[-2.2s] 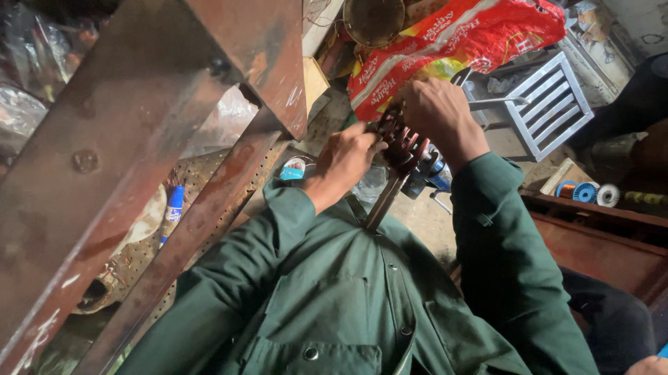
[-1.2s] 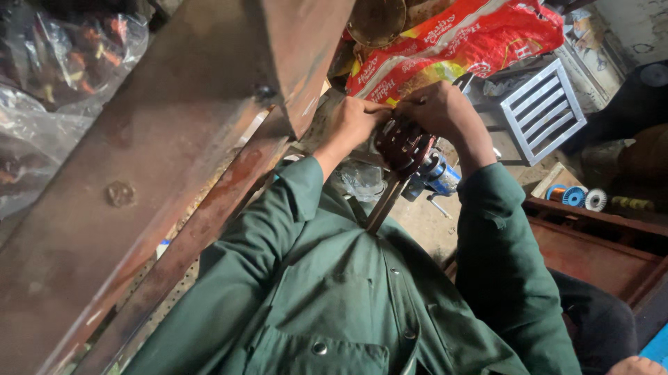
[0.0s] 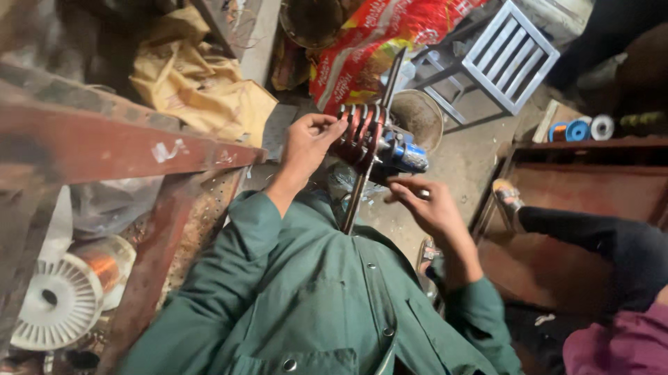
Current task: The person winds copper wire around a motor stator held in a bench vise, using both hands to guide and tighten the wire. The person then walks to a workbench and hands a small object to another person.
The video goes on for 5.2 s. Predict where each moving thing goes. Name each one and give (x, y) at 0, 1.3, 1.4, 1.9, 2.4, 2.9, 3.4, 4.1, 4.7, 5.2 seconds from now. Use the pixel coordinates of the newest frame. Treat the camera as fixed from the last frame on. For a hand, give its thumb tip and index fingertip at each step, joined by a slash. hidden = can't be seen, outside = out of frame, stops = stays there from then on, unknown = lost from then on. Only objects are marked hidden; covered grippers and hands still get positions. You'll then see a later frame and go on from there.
metal wrench: (420, 194) (395, 189) (396, 191) (396, 192) (394, 192) (389, 192) (375, 213) (375, 210) (379, 211) (381, 212)
left hand: (342, 123)/(337, 121) (365, 149)/(357, 143) (364, 150)/(355, 144) (347, 163)/(346, 138) (347, 157)/(346, 141) (355, 172)/(348, 144) (356, 173)/(344, 147) (338, 143)/(335, 128) (345, 126)/(327, 112) (356, 160)/(353, 148)
right hand: (392, 183)/(388, 179) (378, 162)/(372, 166) (378, 164)/(372, 166) (378, 165)/(373, 161) (378, 161)/(370, 166) (376, 161)/(366, 169) (376, 157)/(360, 170) (372, 159)/(356, 168) (371, 158)/(363, 173) (370, 159)/(365, 174)

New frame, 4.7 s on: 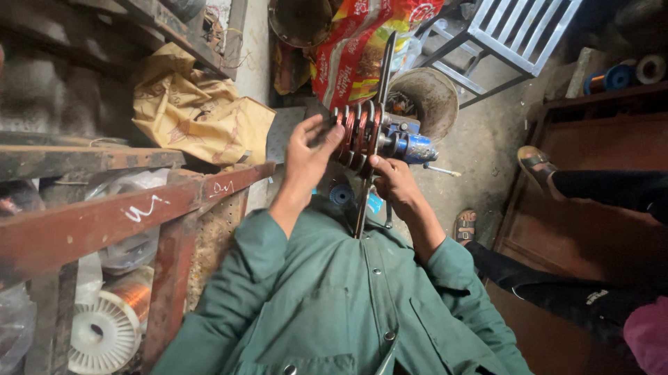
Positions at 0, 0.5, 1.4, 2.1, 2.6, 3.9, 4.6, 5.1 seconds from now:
metal wrench: (389, 208) (392, 209) hidden hidden hidden hidden (483, 201) (404, 204)
left hand: (339, 130)/(321, 117) (355, 163)/(353, 149) (366, 159)/(359, 150) stops
right hand: (374, 156)/(368, 171) (373, 157)/(370, 172) (382, 171)/(383, 158) (384, 173)/(383, 161) (386, 173)/(383, 160) (382, 173)/(383, 164) (476, 163)/(470, 156) (409, 232)/(407, 212)

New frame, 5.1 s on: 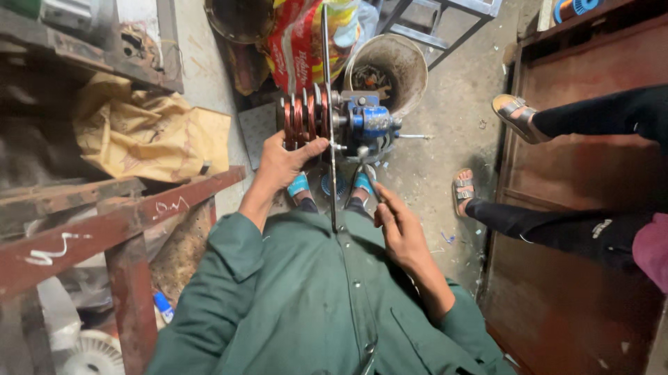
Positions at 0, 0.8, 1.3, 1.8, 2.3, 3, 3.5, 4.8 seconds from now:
metal wrench: (373, 182) (344, 178) (347, 178) (346, 179) (377, 183) (349, 191) (372, 172) (361, 137)
left hand: (323, 146)/(316, 138) (323, 145)/(317, 136) (323, 142)/(316, 133) (322, 153)/(316, 142) (321, 156)/(308, 136) (283, 140)/(280, 122) (269, 134)/(263, 120) (286, 139)/(280, 139)
right hand: (383, 209)/(378, 189) (346, 184)/(335, 174) (347, 196)/(339, 182) (325, 199)/(336, 171) (364, 190)/(370, 197) (336, 202)/(334, 204) (357, 179)/(356, 187) (338, 140)/(340, 148)

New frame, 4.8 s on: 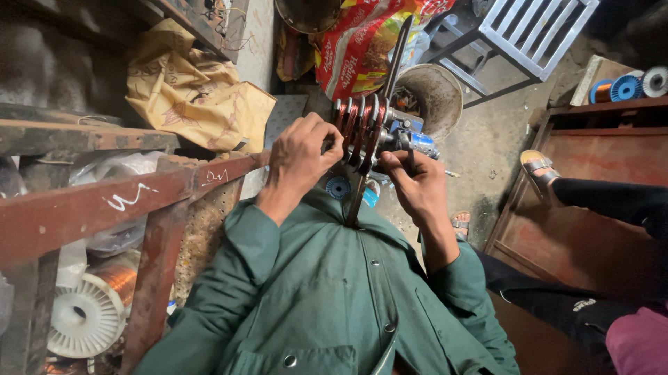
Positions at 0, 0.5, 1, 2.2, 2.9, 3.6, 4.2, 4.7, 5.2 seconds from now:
metal wrench: (409, 159) (408, 160) (406, 161) (243, 232) hidden hidden hidden hidden hidden
left hand: (339, 139)/(333, 138) (343, 138)/(337, 138) (322, 126)/(321, 123) (339, 216)/(341, 208) (308, 212)/(298, 193) (332, 199)/(334, 192) (356, 190)/(354, 170) (348, 193)/(346, 186) (342, 154)/(336, 146)
right hand: (387, 156)/(384, 163) (386, 157)/(385, 165) (382, 159)/(380, 159) (291, 233)/(236, 233) (163, 265)/(119, 260) (356, 205)/(340, 187) (384, 186)/(383, 181) (369, 190)/(360, 182) (410, 173)/(407, 175)

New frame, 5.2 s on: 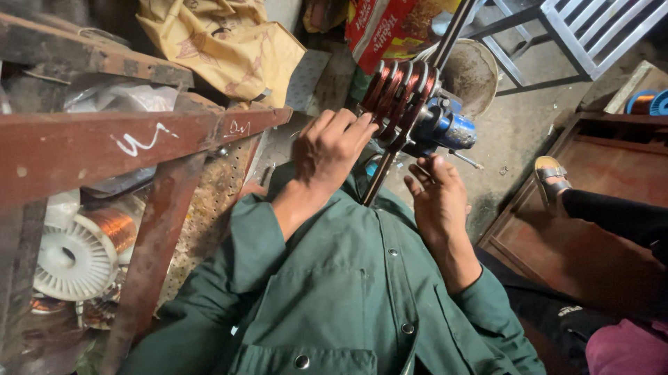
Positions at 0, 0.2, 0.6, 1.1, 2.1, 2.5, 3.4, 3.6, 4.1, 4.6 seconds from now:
left hand: (372, 128)/(368, 118) (370, 127)/(362, 124) (369, 127)/(362, 125) (363, 131)/(360, 123) (356, 124)/(359, 101) (354, 127)/(350, 103) (358, 133)/(355, 122) (359, 134)/(356, 124) (354, 136)/(353, 123) (352, 142)/(354, 126)
right hand: (439, 161)/(434, 162) (423, 157)/(416, 157) (437, 154)/(432, 157) (377, 91)/(385, 77) (371, 128)/(368, 122) (365, 112)/(370, 102) (382, 148)/(373, 139) (382, 143)/(373, 138) (381, 145)/(373, 138) (383, 153)/(374, 138)

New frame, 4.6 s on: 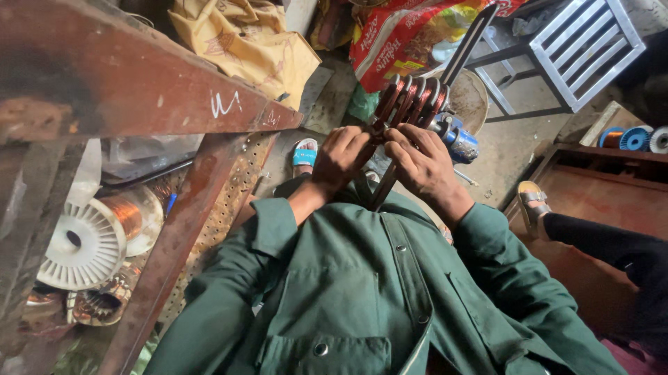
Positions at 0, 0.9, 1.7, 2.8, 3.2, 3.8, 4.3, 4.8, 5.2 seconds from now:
left hand: (365, 147)/(368, 132) (369, 126)/(380, 123) (377, 101)/(388, 108) (381, 105)/(390, 114) (377, 111)/(387, 122) (371, 117)/(376, 112) (383, 138)/(381, 128) (403, 125)/(395, 117) (396, 126)/(391, 122)
right hand: (395, 158)/(389, 142) (394, 157)/(393, 143) (399, 158)/(397, 140) (395, 155)/(394, 140) (395, 156)/(394, 139) (459, 148)/(453, 151) (415, 175)/(400, 175) (427, 181)/(418, 182) (427, 186)/(412, 188)

